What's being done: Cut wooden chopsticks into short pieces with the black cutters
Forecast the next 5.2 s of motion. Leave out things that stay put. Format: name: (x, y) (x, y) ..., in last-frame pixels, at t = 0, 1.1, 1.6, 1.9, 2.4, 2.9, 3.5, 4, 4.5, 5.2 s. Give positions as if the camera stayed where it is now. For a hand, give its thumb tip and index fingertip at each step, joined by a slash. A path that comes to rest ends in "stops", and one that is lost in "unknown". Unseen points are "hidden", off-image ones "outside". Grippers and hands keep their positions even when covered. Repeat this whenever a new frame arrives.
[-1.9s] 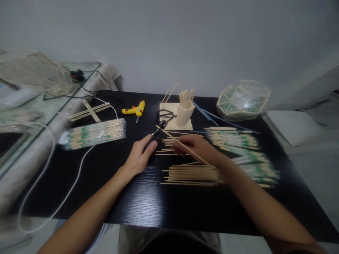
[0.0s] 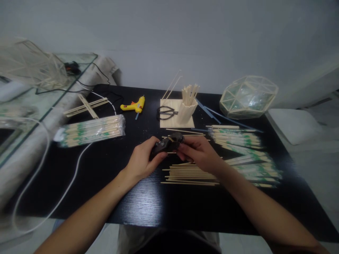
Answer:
wooden chopstick: (193, 151) (192, 150) (193, 151) (193, 152) (193, 153) (193, 152) (203, 177) (202, 175) (203, 156) (269, 128)
left hand: (166, 151)/(161, 149) (164, 148)/(158, 149) (165, 150)/(161, 149) (165, 151)/(161, 149) (165, 153)/(161, 150) (165, 150)/(156, 154) (167, 151)/(164, 163) (166, 150)/(161, 163) (165, 147)/(158, 159) (164, 144)/(155, 157)
right hand: (175, 144)/(182, 158) (176, 143)/(172, 142) (178, 144)/(174, 148) (176, 144)/(180, 156) (174, 147)/(181, 160) (174, 143)/(176, 153) (178, 160)/(172, 142) (178, 157)/(171, 139) (184, 148)/(177, 126) (253, 107)/(263, 100)

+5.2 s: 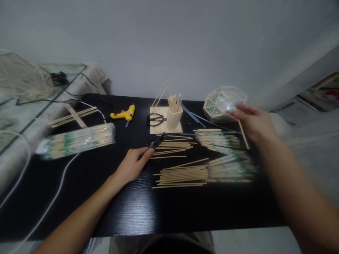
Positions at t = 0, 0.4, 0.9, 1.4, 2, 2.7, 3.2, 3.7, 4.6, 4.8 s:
black cutters: (155, 144) (151, 140) (148, 140) (150, 141) (152, 143) (154, 147) (150, 142) (131, 131) (154, 144) (155, 146)
wooden chopstick: (242, 130) (195, 144) (171, 153) (171, 154) (168, 157) (168, 157) (168, 157) (168, 157) hidden hidden
wooden chopstick: hidden hidden hidden hidden hidden (180, 166) (185, 133) (170, 156) (183, 149) (183, 150)
left hand: (153, 149)/(145, 163) (149, 146)/(145, 160) (153, 147)/(149, 154) (155, 150)/(153, 155) (152, 152)/(151, 155) (151, 155)/(150, 157) (152, 149)/(151, 154) (147, 141)/(144, 148) (151, 152)/(151, 147) (151, 153)/(152, 148)
right hand: (230, 112)/(237, 106) (185, 131)/(183, 125) (161, 154)/(159, 152) (161, 155)/(161, 154) (170, 162)/(167, 160) (171, 164)/(167, 168) (186, 134)/(180, 137) (167, 158)/(165, 152) (165, 144)/(161, 144) (165, 145)/(162, 147)

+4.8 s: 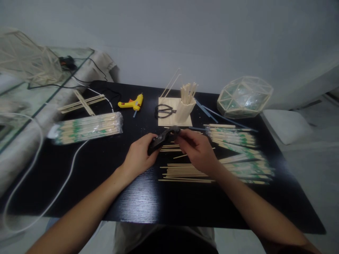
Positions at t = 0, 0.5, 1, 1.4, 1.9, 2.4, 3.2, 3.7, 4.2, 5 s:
left hand: (159, 146)/(160, 140) (159, 147)/(160, 145) (160, 148)/(160, 145) (159, 149)/(157, 150) (157, 150)/(154, 152) (156, 149)/(156, 149) (159, 149)/(160, 148) (156, 150)/(155, 152) (157, 150)/(155, 152) (158, 149)/(158, 151)
right hand: (175, 138)/(171, 140) (175, 139)/(172, 141) (175, 139)/(174, 145) (175, 139)/(175, 147) (175, 138)/(176, 148) (172, 141)/(172, 140) (174, 142)/(178, 152) stops

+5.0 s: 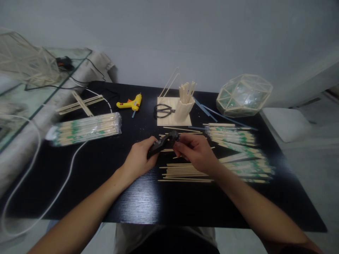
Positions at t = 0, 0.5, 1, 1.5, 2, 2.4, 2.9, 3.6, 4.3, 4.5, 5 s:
black cutters: (163, 143) (163, 143) (163, 142) (163, 142) (162, 141) (162, 138) (161, 142) (162, 141) (162, 138) (159, 134) (163, 138)
wooden chopstick: (193, 149) (193, 150) (193, 149) (193, 149) (193, 148) (198, 145) (192, 150) (194, 150) (233, 118) (202, 138) (192, 144)
left hand: (157, 149)/(158, 151) (157, 151)/(155, 155) (157, 150)/(156, 154) (157, 151)/(157, 155) (156, 149)/(154, 153) (150, 147)/(149, 147) (150, 149)/(149, 146) (150, 148)/(149, 145) (151, 146)/(151, 144) (153, 142)/(152, 141) (155, 146)/(155, 140)
right hand: (171, 142)/(178, 154) (172, 143)/(175, 151) (172, 140)/(176, 148) (171, 140)/(176, 148) (172, 139)/(173, 146) (177, 136)/(179, 141) (172, 144)/(168, 136) (173, 143)/(172, 143) (228, 106)/(222, 101) (189, 126)/(180, 127) (172, 136)/(174, 143)

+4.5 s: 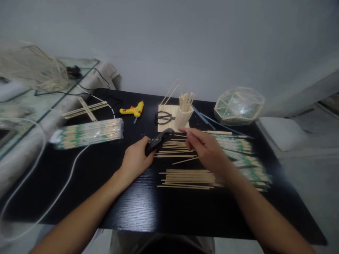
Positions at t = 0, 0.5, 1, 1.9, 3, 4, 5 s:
black cutters: (159, 140) (163, 143) (164, 144) (164, 144) (164, 144) (142, 130) (119, 121)
wooden chopstick: (201, 145) (191, 150) (191, 152) (191, 152) (191, 153) (169, 141) (151, 142)
left hand: (153, 148)/(152, 146) (155, 151)/(155, 145) (153, 152)/(153, 148) (153, 152)/(153, 149) (153, 153)/(153, 153) (154, 140)/(155, 146) (141, 129)/(136, 130)
right hand: (188, 133)/(180, 134) (172, 142)/(174, 149) (171, 144)/(174, 149) (171, 144)/(173, 149) (171, 144)/(172, 148) (187, 127)/(194, 131) (183, 162)/(180, 159)

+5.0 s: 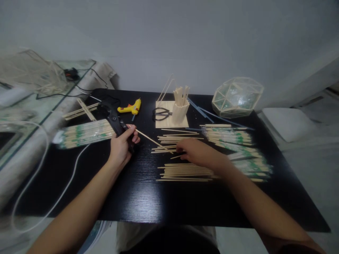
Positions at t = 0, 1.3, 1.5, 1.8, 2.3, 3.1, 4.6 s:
black cutters: (115, 119) (121, 122) (118, 121) (123, 123) (114, 125) (113, 123) (159, 129)
wooden chopstick: (148, 138) (151, 141) (150, 141) (153, 143) (148, 141) (148, 140) (167, 143)
wooden chopstick: (191, 153) (191, 152) (192, 142) (195, 125) (187, 146) hidden hidden
short wooden chopstick piece: hidden hidden (173, 151) (173, 151) (173, 151) (174, 151) (169, 144)
left hand: (138, 126)/(133, 127) (142, 128)/(137, 129) (140, 127)/(136, 129) (143, 129)/(139, 130) (135, 127)/(132, 128) (135, 126)/(130, 128) (167, 139)/(167, 134)
right hand: (182, 157)/(179, 154) (181, 154)/(176, 155) (184, 143)/(181, 146) (186, 127)/(187, 126) (173, 147)/(172, 149) (172, 151)/(173, 153) (165, 148)/(163, 150)

